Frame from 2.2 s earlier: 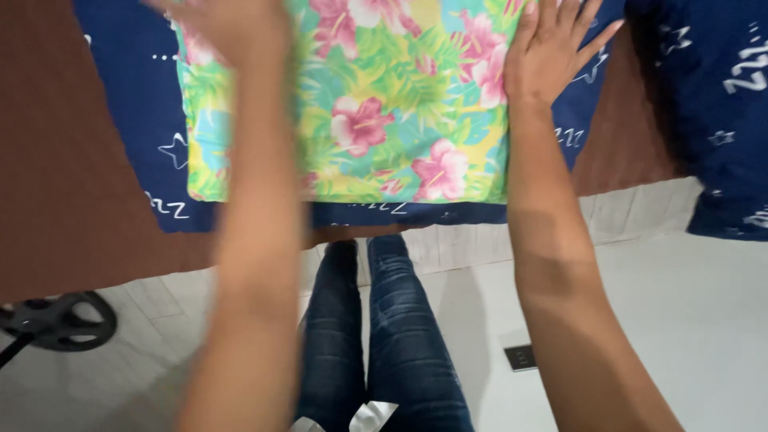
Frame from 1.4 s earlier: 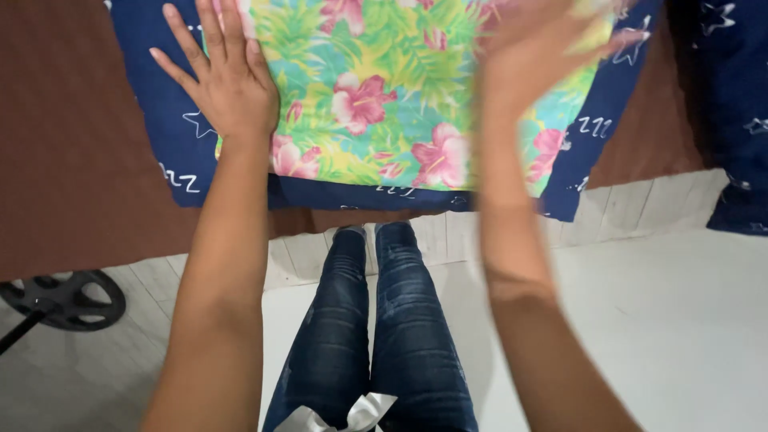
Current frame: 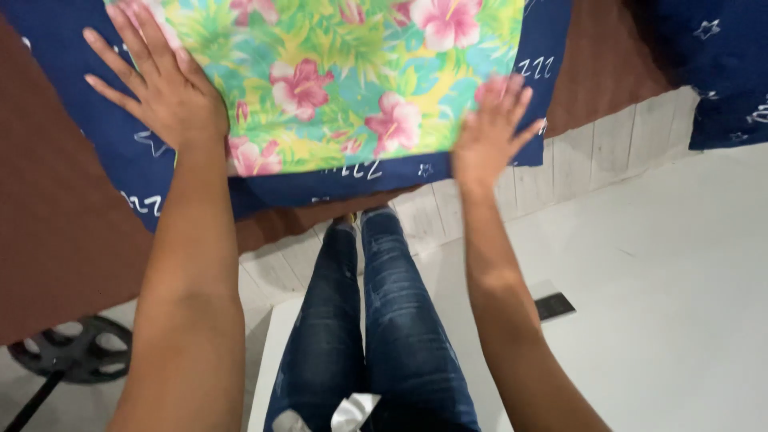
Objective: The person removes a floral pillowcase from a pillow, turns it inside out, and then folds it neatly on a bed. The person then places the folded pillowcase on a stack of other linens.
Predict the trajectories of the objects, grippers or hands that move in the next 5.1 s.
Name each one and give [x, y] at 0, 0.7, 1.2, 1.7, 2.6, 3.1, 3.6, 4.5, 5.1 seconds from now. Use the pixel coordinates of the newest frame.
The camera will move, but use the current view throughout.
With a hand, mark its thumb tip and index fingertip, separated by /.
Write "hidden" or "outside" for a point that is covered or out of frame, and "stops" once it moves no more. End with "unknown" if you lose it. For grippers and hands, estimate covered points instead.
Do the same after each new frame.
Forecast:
green floral pillowcase: [342, 66] [349, 70] [342, 63] [347, 61] [322, 57] [323, 54] [320, 53] [315, 56] [322, 51]
right hand: [473, 110]/[497, 78] [490, 131]/[499, 128] [530, 104]/[546, 99] outside outside [284, 14]/outside outside outside outside

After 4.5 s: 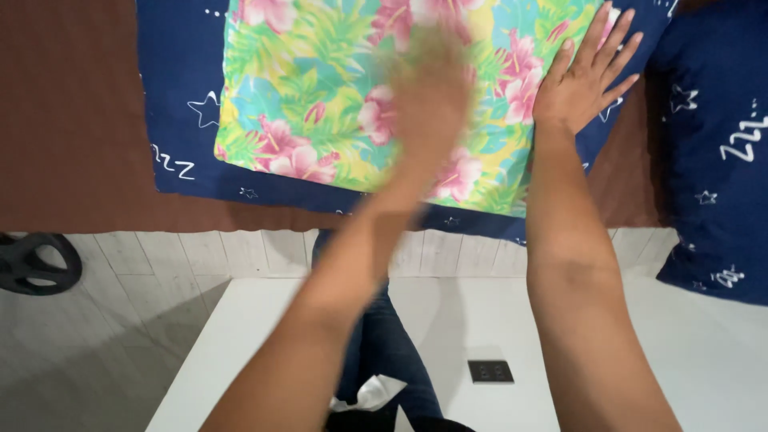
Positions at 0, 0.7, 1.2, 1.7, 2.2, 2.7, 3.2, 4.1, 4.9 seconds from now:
green floral pillowcase: [396, 84] [411, 87] [418, 85] [736, 75] [402, 115] [406, 110] [398, 113] [393, 94] [396, 90]
left hand: [449, 88]/[444, 36] [252, 19]/outside outside unknown
right hand: [569, 38]/[608, 4] [582, 71]/[635, 53] [611, 50]/[607, 56] [733, 119]/[753, 96] [546, 209]/[529, 193] [509, 119]/[547, 98] [395, 128]/[420, 97] [511, 73]/[547, 39] [409, 41]/[435, 9]

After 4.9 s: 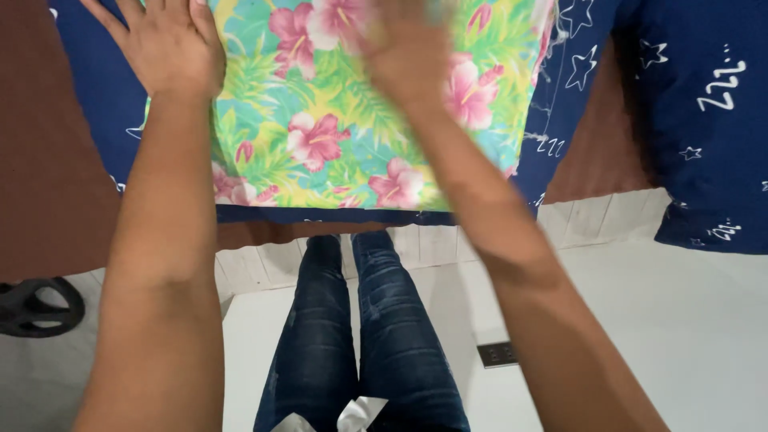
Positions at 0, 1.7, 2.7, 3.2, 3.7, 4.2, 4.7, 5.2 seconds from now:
green floral pillowcase: [354, 86] [351, 102] [351, 115] [362, 101] [370, 120] [371, 154] [369, 158] [353, 154]
right hand: [359, 33]/outside [497, 111]/[523, 77] [488, 177]/[501, 176] unknown

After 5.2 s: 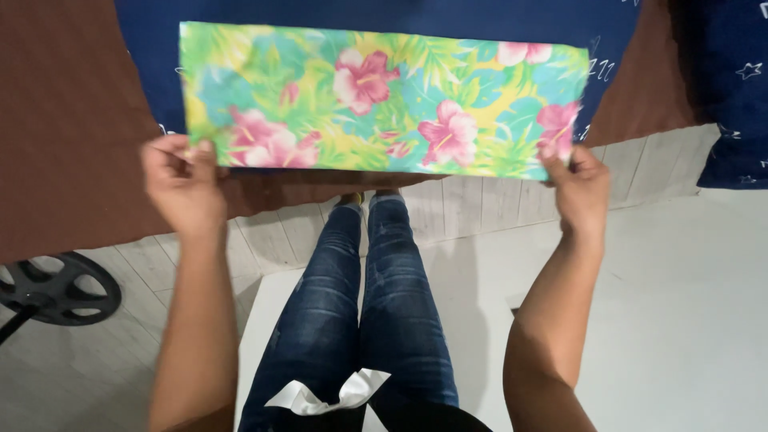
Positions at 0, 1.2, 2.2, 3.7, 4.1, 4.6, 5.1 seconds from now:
green floral pillowcase: [384, 103] [390, 9] [416, 10] [396, 15] [393, 8] outside [417, 6]
right hand: [540, 150]/[540, 158] outside [325, 0]/outside [342, 13]/outside outside outside [541, 104]/[535, 73]

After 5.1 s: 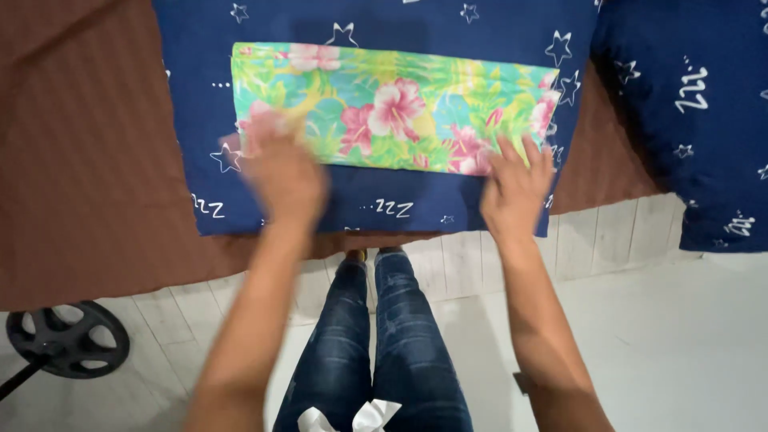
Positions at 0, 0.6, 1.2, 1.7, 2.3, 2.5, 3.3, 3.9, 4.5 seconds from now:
green floral pillowcase: [394, 110] [392, 118] [396, 122] [385, 123] [390, 122] [385, 127] [381, 116] stops
left hand: [309, 148]/[306, 121] [308, 105]/[282, 68] [281, 105]/[254, 72] [447, 131]/[440, 95] [288, 96]/[260, 64] [288, 99]/[261, 67] [264, 89]/[247, 75] [474, 121]/[466, 82] [279, 89]/[252, 56]
right hand: [497, 178]/[489, 155] [453, 118]/[482, 83] [399, 121]/[412, 94] [481, 117]/[512, 86] [420, 122]/[439, 88] [303, 156]/[298, 116] [522, 102]/[535, 96] [473, 104]/[485, 75] [402, 109]/[410, 84]

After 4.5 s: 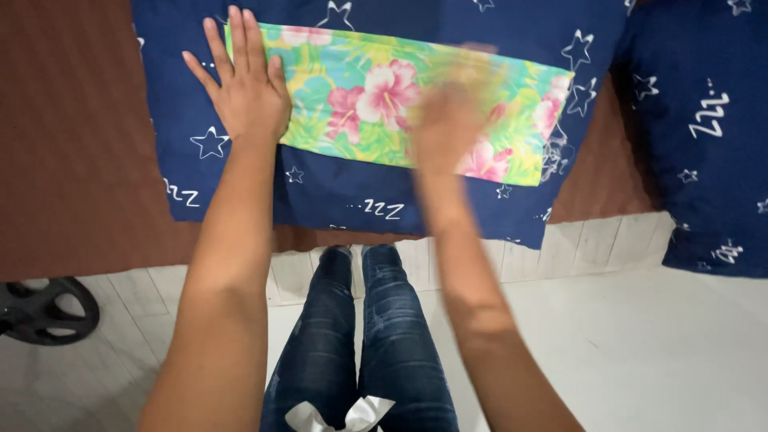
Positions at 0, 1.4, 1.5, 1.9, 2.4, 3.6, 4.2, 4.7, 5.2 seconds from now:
green floral pillowcase: [390, 101] [488, 109] [492, 113] [502, 110] [473, 115] outside outside outside outside
left hand: [276, 54]/[246, 10] [546, 145]/[530, 76] [575, 152]/[563, 77] [502, 105]/[512, 61] [427, 124]/[398, 85] outside outside outside outside
right hand: [415, 92]/[427, 64] [448, 162]/[435, 134] [405, 187]/[414, 158] [495, 178]/[503, 155] [498, 133]/[527, 99] outside/[47, 362] outside outside outside

